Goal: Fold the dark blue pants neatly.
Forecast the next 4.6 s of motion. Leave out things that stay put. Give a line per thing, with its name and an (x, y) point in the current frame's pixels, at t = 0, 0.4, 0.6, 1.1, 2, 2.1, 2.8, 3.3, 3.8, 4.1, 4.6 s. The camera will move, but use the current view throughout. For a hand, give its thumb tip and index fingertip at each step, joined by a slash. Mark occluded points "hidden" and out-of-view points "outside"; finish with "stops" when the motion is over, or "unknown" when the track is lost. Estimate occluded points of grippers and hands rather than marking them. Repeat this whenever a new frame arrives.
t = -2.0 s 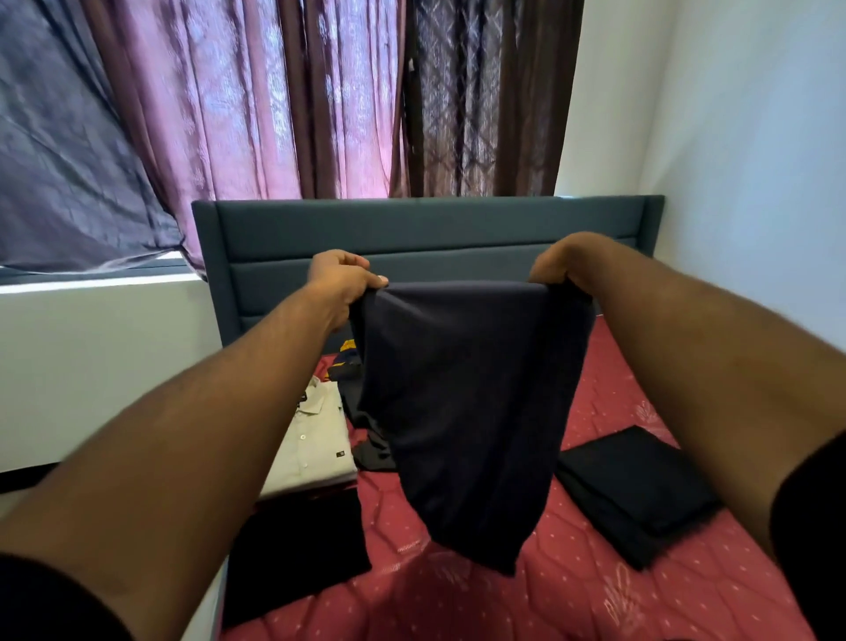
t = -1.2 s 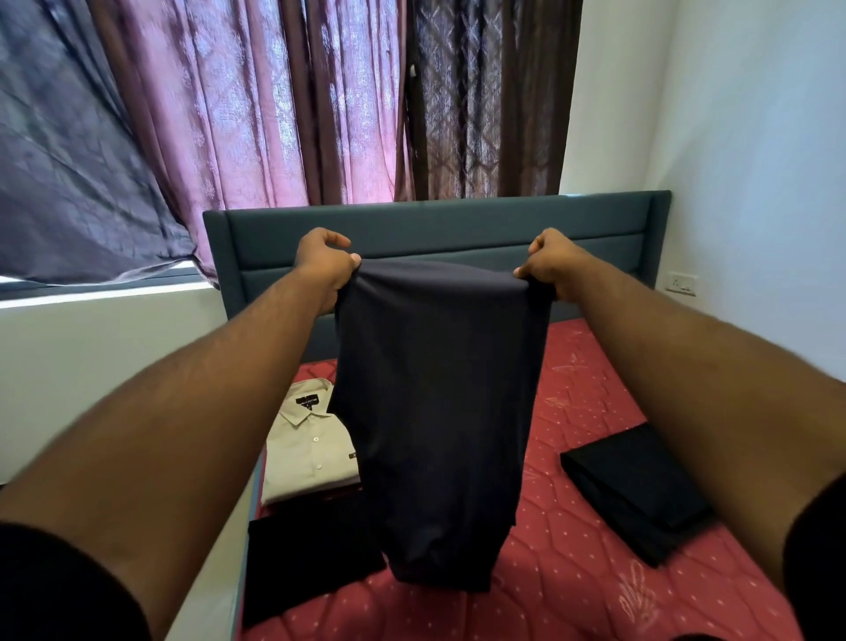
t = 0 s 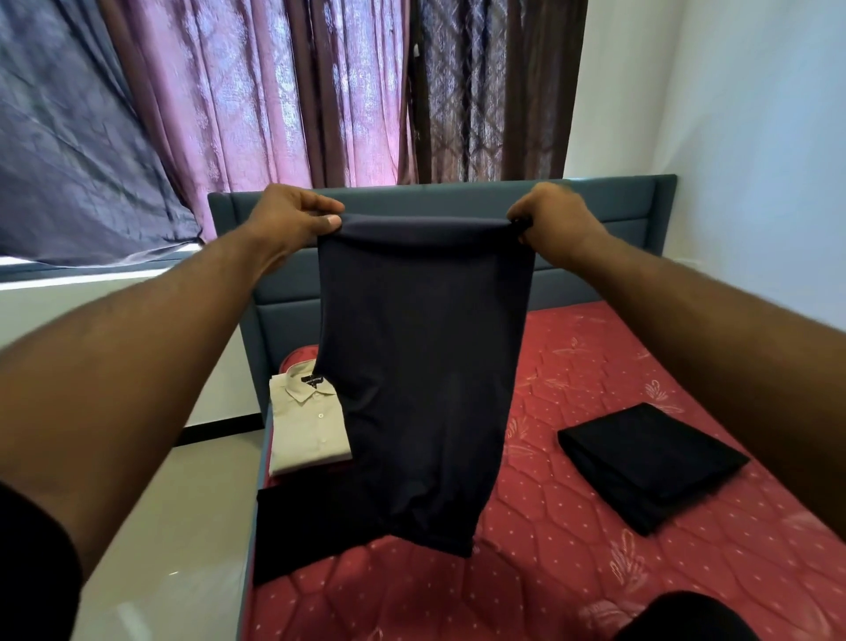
dark blue pants: (423, 370) (433, 356) (424, 365) (413, 300) (450, 542) (451, 552) (458, 581) (450, 586) (620, 516) (775, 605) (747, 575)
left hand: (336, 222)/(337, 206) (328, 236)/(327, 229) (329, 236)/(329, 236) (341, 174)/(344, 166) (361, 637)/(359, 628) (361, 627)/(360, 622) (401, 456)/(395, 454) (439, 473)/(424, 484) (625, 418)/(613, 413) (788, 489)/(759, 447) (784, 568)/(761, 520)
right hand: (532, 230)/(513, 222) (525, 232)/(523, 214) (518, 246)/(513, 237) (494, 186)/(498, 175) (547, 620)/(543, 607) (553, 611)/(546, 602) (494, 448)/(493, 446) (486, 507)/(488, 505) (691, 489)/(685, 473) (833, 561)/(832, 554) (777, 537)/(789, 520)

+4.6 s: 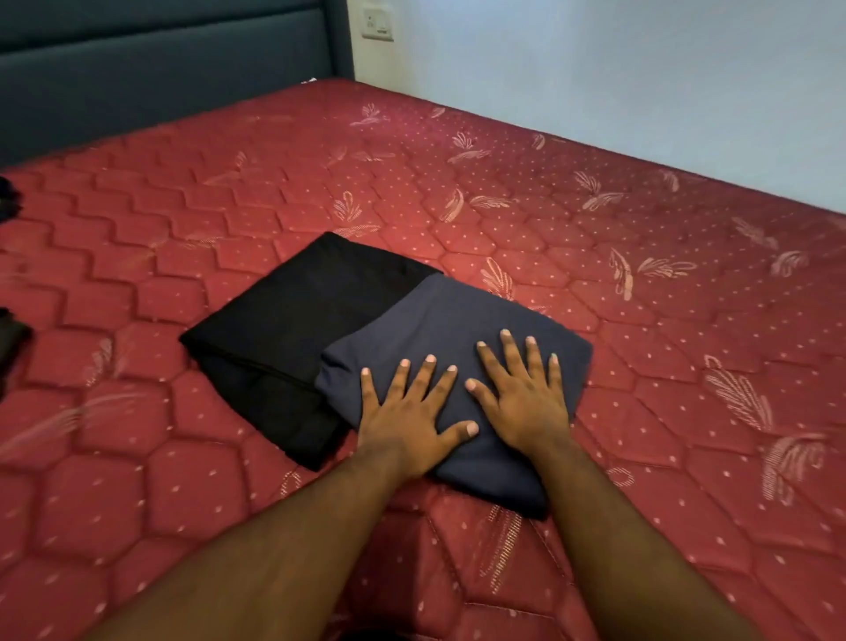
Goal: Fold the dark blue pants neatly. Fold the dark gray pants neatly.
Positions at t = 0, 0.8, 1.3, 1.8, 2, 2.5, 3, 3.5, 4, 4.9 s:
dark blue pants: (463, 377) (467, 354) stops
dark gray pants: (11, 344) (11, 344) (7, 388) (102, 544) (122, 540) (165, 556) outside outside outside outside
left hand: (474, 420)/(451, 360) outside outside outside outside outside outside outside outside unknown
right hand: (466, 381)/(480, 342) outside outside outside outside outside outside outside outside outside

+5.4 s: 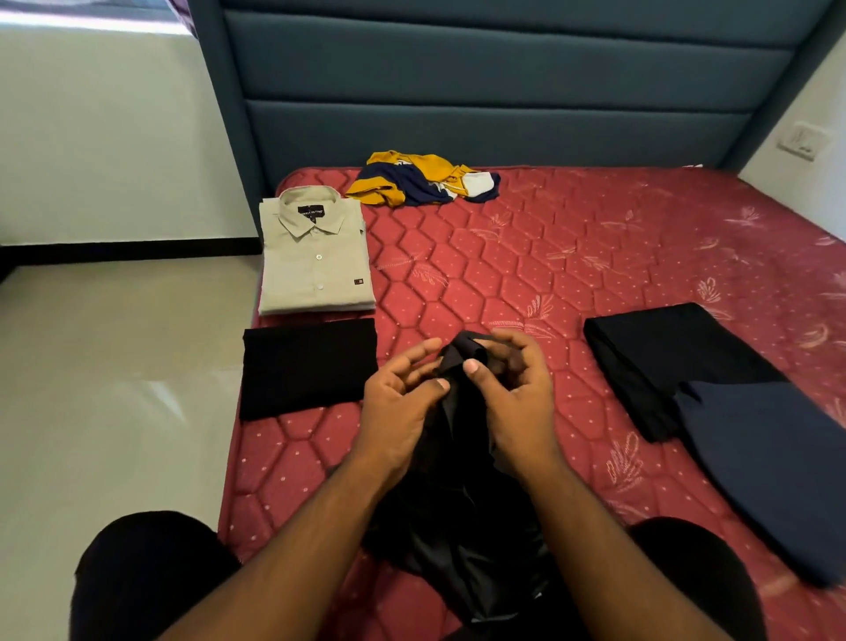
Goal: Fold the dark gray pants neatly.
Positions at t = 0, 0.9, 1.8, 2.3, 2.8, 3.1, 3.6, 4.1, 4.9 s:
dark gray pants: (460, 482) (469, 471) (426, 276) (511, 21) (513, 165) outside (498, 93) (441, 391) (442, 403)
left hand: (445, 385)/(443, 343) (475, 334)/(476, 299) outside outside outside outside (352, 102)/(360, 47) (323, 502)/(346, 483) (402, 336)/(403, 334)
right hand: (467, 363)/(486, 336) (497, 333)/(504, 301) (538, 283)/(563, 289) outside outside outside (659, 131)/(681, 73) (559, 529)/(541, 534) (494, 366)/(498, 370)

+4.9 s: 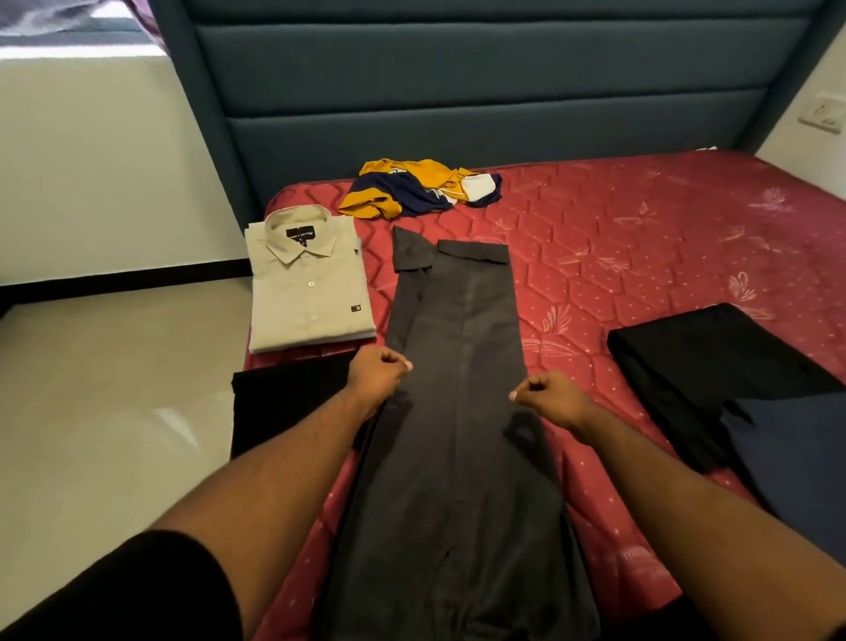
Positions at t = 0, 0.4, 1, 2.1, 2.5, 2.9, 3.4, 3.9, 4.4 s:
dark gray pants: (456, 449) (459, 404) (456, 405) outside (616, 304) (585, 302) (516, 15) (473, 379) (470, 395)
left hand: (406, 373)/(407, 373) (424, 325)/(412, 330) (408, 334)/(396, 334) outside outside outside outside (396, 472)/(396, 444) (393, 540)/(396, 495)
right hand: (512, 402)/(518, 407) (518, 345)/(519, 333) (486, 342)/(490, 340) outside outside outside outside (552, 479)/(531, 472) (540, 543)/(521, 503)

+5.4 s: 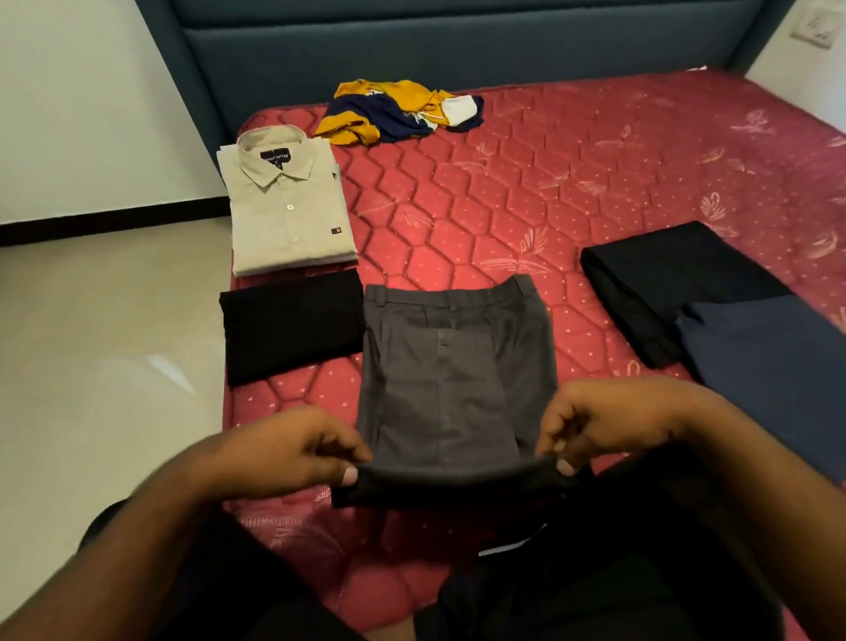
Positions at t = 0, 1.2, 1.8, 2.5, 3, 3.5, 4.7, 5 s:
dark gray pants: (453, 390) (454, 358) (462, 385) (423, 402) (433, 417) (442, 408) (669, 295) (637, 264)
folded black pants: (665, 282) (665, 282) (665, 282) (665, 282) (665, 282) (665, 282) (665, 282) (604, 325)
left hand: (350, 479)/(368, 484) (394, 365)/(362, 349) (412, 412)/(396, 393) (389, 433)/(379, 442) (370, 403)/(364, 400) (387, 406)/(370, 357) (652, 250)/(638, 251) (628, 217)/(603, 210)
right hand: (570, 476)/(547, 474) (513, 363)/(557, 342) (541, 414)/(548, 401) (453, 360)/(469, 333) (464, 355)/(480, 347) (474, 364)/(463, 345) (721, 307)/(731, 299) (694, 286)/(717, 276)

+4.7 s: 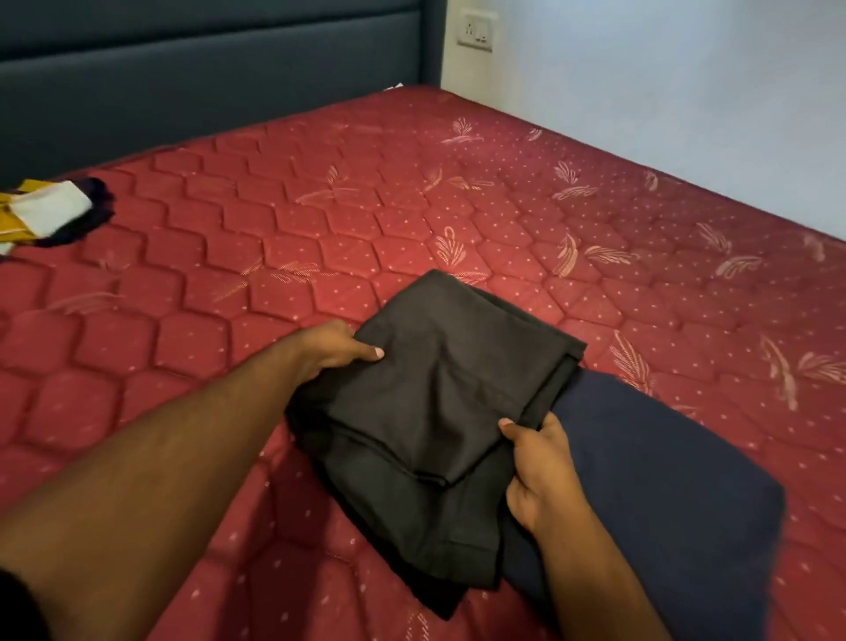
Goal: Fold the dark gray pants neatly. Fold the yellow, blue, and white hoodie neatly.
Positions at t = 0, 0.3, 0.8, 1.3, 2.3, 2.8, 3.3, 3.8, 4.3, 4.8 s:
dark gray pants: (436, 410) (377, 383) (368, 374) (369, 387) stops
yellow, blue and white hoodie: (50, 214) (50, 214) (50, 214) (50, 214) (53, 265) (130, 301) (198, 502) (197, 593) outside outside
folded black pants: (416, 575) (351, 539) (333, 550) (333, 550) (333, 550) (333, 550) (333, 550) (333, 550) (333, 550) hidden
left hand: (386, 358)/(373, 359) (333, 322)/(304, 314) (381, 422)/(369, 359) (5, 479)/outside outside outside outside unknown
right hand: (497, 424)/(504, 401) (450, 412)/(471, 386) (406, 416)/(417, 372) (72, 455)/(95, 415) outside outside outside outside outside unknown

